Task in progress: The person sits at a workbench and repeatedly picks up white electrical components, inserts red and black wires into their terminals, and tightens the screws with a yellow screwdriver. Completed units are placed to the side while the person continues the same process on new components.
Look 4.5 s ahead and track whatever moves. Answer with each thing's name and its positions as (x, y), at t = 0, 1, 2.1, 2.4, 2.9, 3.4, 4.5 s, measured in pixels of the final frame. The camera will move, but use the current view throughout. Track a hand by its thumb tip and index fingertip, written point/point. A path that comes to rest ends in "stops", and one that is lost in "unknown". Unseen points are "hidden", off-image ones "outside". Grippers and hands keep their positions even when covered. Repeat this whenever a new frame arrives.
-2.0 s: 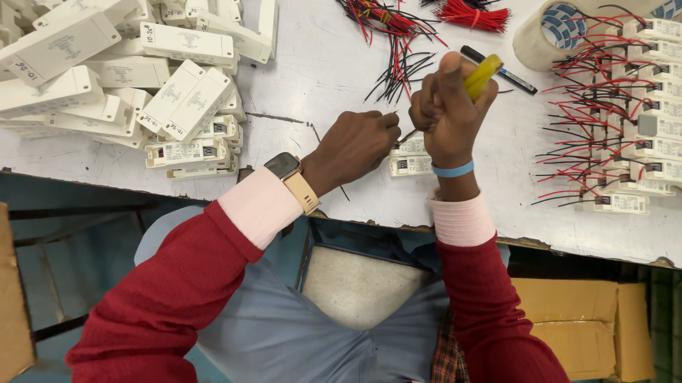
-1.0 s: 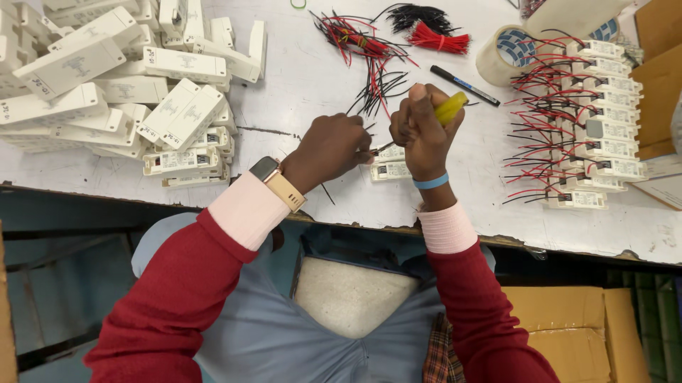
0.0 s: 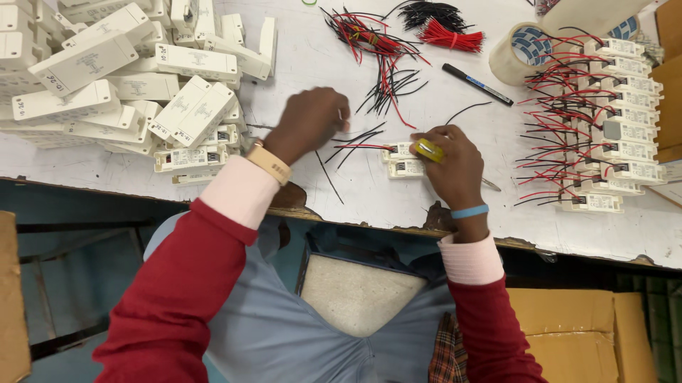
yellow screwdriver: (443, 159) (453, 193) (537, 193) (672, 243) (627, 231) (676, 227) (448, 196)
white electrical component: (405, 151) (425, 165) (506, 155) (623, 213) (613, 209) (614, 195) (614, 195)
short red wire: (360, 147) (378, 150) (491, 100) (564, 198) (551, 194) (547, 198) (547, 198)
few short black wires: (357, 141) (392, 126) (413, 116) (403, 113) (398, 122) (396, 135) (385, 133)
left hand: (348, 128)/(341, 123) (356, 128)/(355, 128) (354, 115)/(352, 112) (340, 110)/(352, 108) (334, 118)/(349, 115) (343, 127)/(353, 127) (376, 139)/(375, 136)
right hand: (412, 149)/(416, 133) (418, 190)/(426, 162) (515, 176)/(542, 149) (663, 234)/(672, 204) (597, 214)/(646, 206) (662, 224)/(678, 198) (424, 184)/(433, 159)

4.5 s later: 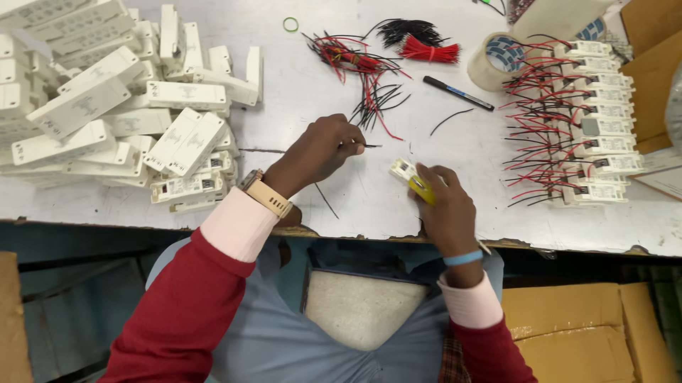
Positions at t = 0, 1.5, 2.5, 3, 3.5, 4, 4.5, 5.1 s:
yellow screwdriver: (435, 202) (406, 113) (409, 112) (408, 108) (407, 97) (410, 104) (400, 113) (391, 110)
white electrical component: (411, 177) (370, 167) stops
few short black wires: (362, 146) hidden hidden hidden (324, 186) stops
short black wire: (368, 146) (353, 156) (356, 162) (339, 157) (339, 157) (339, 157) hidden hidden
left hand: (360, 152)/(359, 149) (347, 168)/(345, 169) (350, 167)/(347, 171) (359, 158)/(343, 153) (347, 115)/(347, 107) (352, 138)/(349, 136) (348, 163)/(340, 164) (346, 165)/(340, 166)
right hand: (411, 191)/(417, 166) (405, 87)/(408, 122) (407, 87)/(405, 121) (380, 106)/(395, 109) (387, 97)/(402, 96) (385, 108)/(398, 119) (420, 81)/(414, 124) (381, 81)/(397, 118)

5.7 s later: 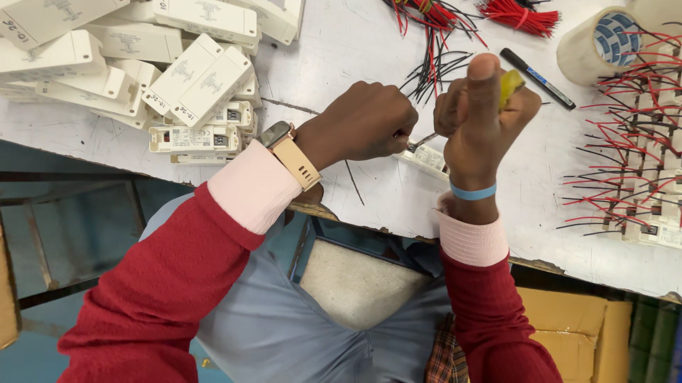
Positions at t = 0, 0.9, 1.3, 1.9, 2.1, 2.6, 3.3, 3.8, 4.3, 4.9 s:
yellow screwdriver: (488, 100) (502, 99) (497, 103) (510, 128) (513, 126) (544, 165) outside outside outside (463, 201)
white electrical component: (425, 160) (425, 160) (425, 160) (425, 160) (425, 160) (425, 160) outside (648, 238) (633, 236) (633, 236)
few short black wires: (364, 161) (364, 161) (364, 161) (364, 161) (364, 161) (364, 161) (364, 161) (414, 118) (423, 113) (400, 121)
short black wire: hidden hidden hidden hidden hidden hidden (637, 244) (587, 221) (581, 231) (581, 231)
short red wire: hidden hidden (406, 145) (406, 138) (407, 136) (404, 132) (647, 238) (593, 215) (608, 221) hidden
left hand: (398, 139)/(391, 137) (398, 140)/(390, 137) (402, 143)/(390, 138) (402, 140)/(391, 137) (405, 137)/(394, 134) (408, 134)/(395, 130) (412, 84)/(402, 81) (392, 127)/(386, 109) (396, 119)/(394, 112) (392, 63)/(403, 42)
right hand: (485, 63)/(473, 119) (511, 61)/(488, 118) (500, 66)/(481, 129) (526, 91)/(503, 131) (531, 90)/(505, 132) (495, 141)/(495, 148) outside outside outside (440, 184)/(454, 185)

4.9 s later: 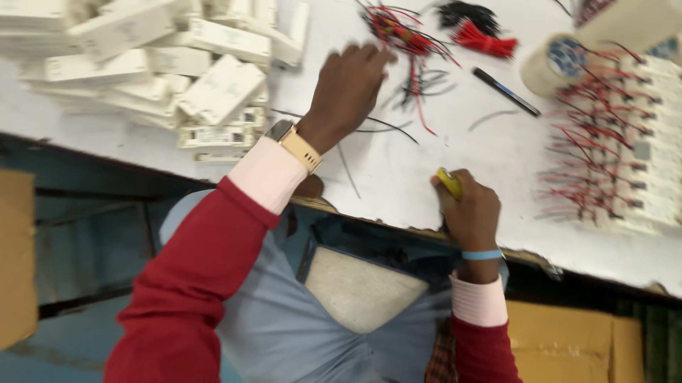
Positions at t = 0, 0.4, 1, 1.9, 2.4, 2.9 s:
white electrical component: (299, 32) (316, 8) (353, 25) (431, 149) (428, 143) (429, 144)
white electrical component: (272, 45) (291, 41) (312, 36) (371, 125) (401, 171) (413, 177)
white electrical component: hidden hidden (334, 33) (321, 39) stops
left hand: (383, 79)/(390, 62) (310, 38)/(307, 21) (367, 21)/(351, 8) (413, 153)/(435, 132) (397, 185)/(400, 143) (408, 186)/(411, 152)
right hand: (436, 180)/(449, 180) (448, 181)/(458, 182) (451, 183)/(460, 181) (447, 183)/(455, 178) stops

